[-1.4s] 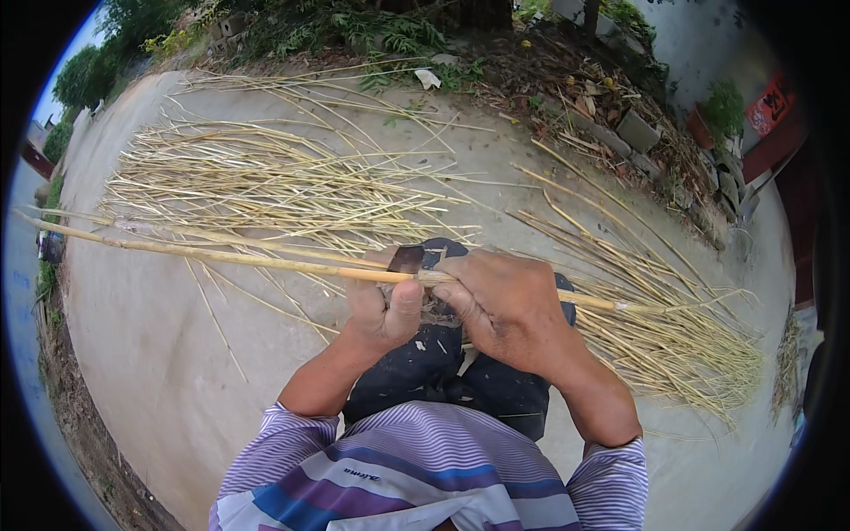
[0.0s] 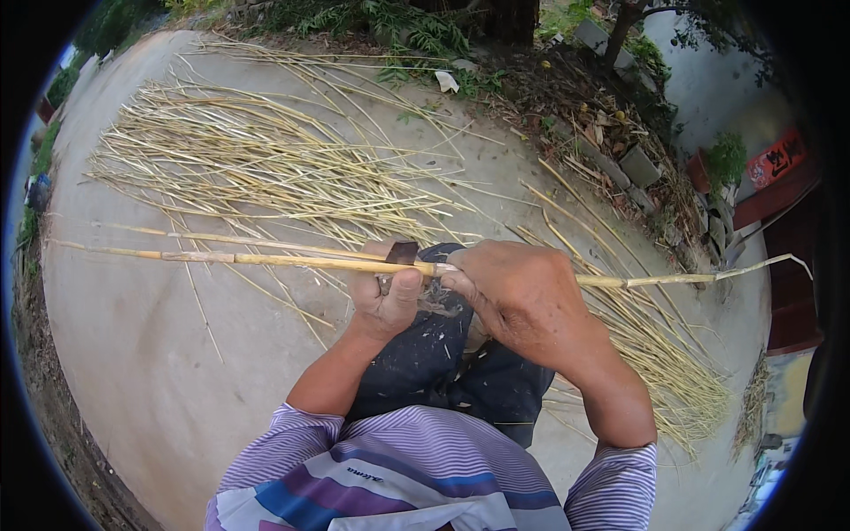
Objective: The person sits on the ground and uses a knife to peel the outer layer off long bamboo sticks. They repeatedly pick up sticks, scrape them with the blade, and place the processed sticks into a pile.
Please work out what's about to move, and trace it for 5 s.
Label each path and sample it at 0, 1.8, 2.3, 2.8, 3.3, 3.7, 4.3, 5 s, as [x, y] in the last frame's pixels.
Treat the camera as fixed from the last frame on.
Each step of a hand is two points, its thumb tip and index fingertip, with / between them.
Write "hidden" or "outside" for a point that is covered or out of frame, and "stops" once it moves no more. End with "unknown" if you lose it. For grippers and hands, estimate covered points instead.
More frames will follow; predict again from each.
knife with cloth-wrapped handle: [398, 269] [364, 258] [373, 255] [371, 214] [398, 261] [400, 261] [361, 246] [412, 250]
long bamboo stick: [428, 268] [374, 248] [386, 248] [399, 211] [394, 249] [392, 249] [383, 233] [376, 231]
left hand: [409, 278]/[403, 258] [354, 250]/[374, 261] [375, 247]/[396, 259] [360, 198]/[375, 218] [396, 248]/[403, 268] [395, 247]/[404, 266] [362, 230]/[380, 253] [410, 233]/[416, 250]
right hand: [467, 286]/[476, 283] [388, 255]/[412, 259] [402, 255]/[422, 257] [446, 239]/[462, 243] [424, 256]/[439, 261] [433, 260]/[448, 265] [459, 255]/[466, 256] [443, 250]/[454, 254]

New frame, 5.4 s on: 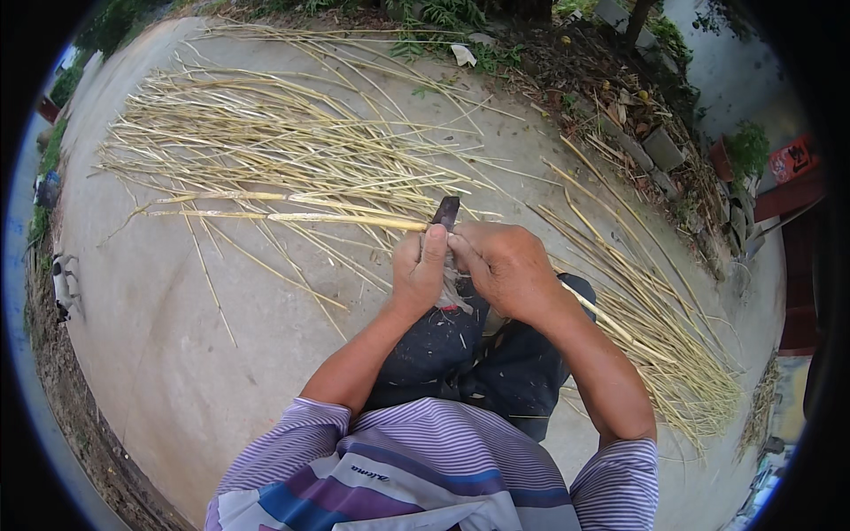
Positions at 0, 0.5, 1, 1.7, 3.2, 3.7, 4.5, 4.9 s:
knife with cloth-wrapped handle: [444, 248] [410, 223] [460, 253] [461, 252] [381, 280] [357, 205] [304, 313] [269, 272]
long bamboo stick: [379, 222] [382, 199] [385, 211] [381, 200] [311, 223] [315, 139] [250, 243] [196, 231]
left hand: [434, 226]/[440, 247] [409, 207]/[418, 229] [458, 236]/[459, 252] [449, 229]/[447, 256] [372, 243]/[393, 265] [368, 171]/[373, 190] [294, 289]/[303, 294] [253, 256]/[260, 260]
right hand: [465, 248]/[472, 251] [495, 242]/[503, 251] [478, 250]/[486, 259] [485, 251]/[498, 264] [437, 256]/[453, 245] [413, 239]/[415, 234] [527, 279]/[522, 258] [602, 280]/[602, 273]

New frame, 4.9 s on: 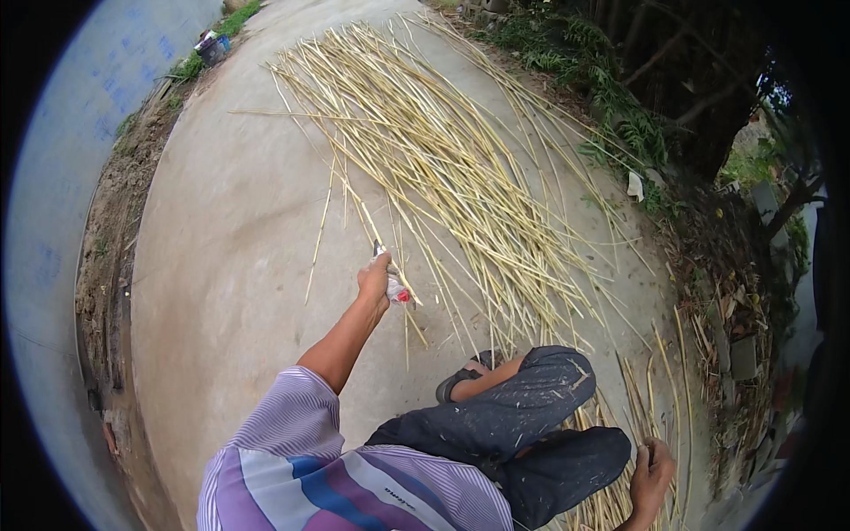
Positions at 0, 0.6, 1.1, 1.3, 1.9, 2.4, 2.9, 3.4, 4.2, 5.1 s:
knife with cloth-wrapped handle: [392, 276] [317, 233] [383, 261] [383, 269] [429, 219] hidden hidden hidden hidden [562, 319]
long bamboo stick: [352, 196] [298, 161] [386, 195] [379, 199] hidden hidden hidden hidden hidden hidden
long bamboo stick: [676, 405] [676, 405] [676, 405] [676, 405] [676, 405] [676, 405] [676, 405] [676, 405] [706, 431] hidden
left hand: [387, 254]/[390, 261] [318, 210]/[320, 219] [391, 244]/[389, 250] [393, 253]/[391, 258] [447, 205]/[440, 213] [425, 341]/[421, 343] [413, 357]/[417, 355] [372, 358]/[375, 354] [403, 352]/[402, 345] [571, 323]/[563, 318]
right hand: [645, 451]/[648, 446] [634, 482]/[637, 478] [621, 501]/[625, 498] [613, 501]/[616, 496] [568, 506]/[571, 506] [573, 471]/[590, 468] [598, 446]/[606, 445] [643, 382]/[659, 376] [638, 381]/[641, 381] [672, 433]/[690, 414]

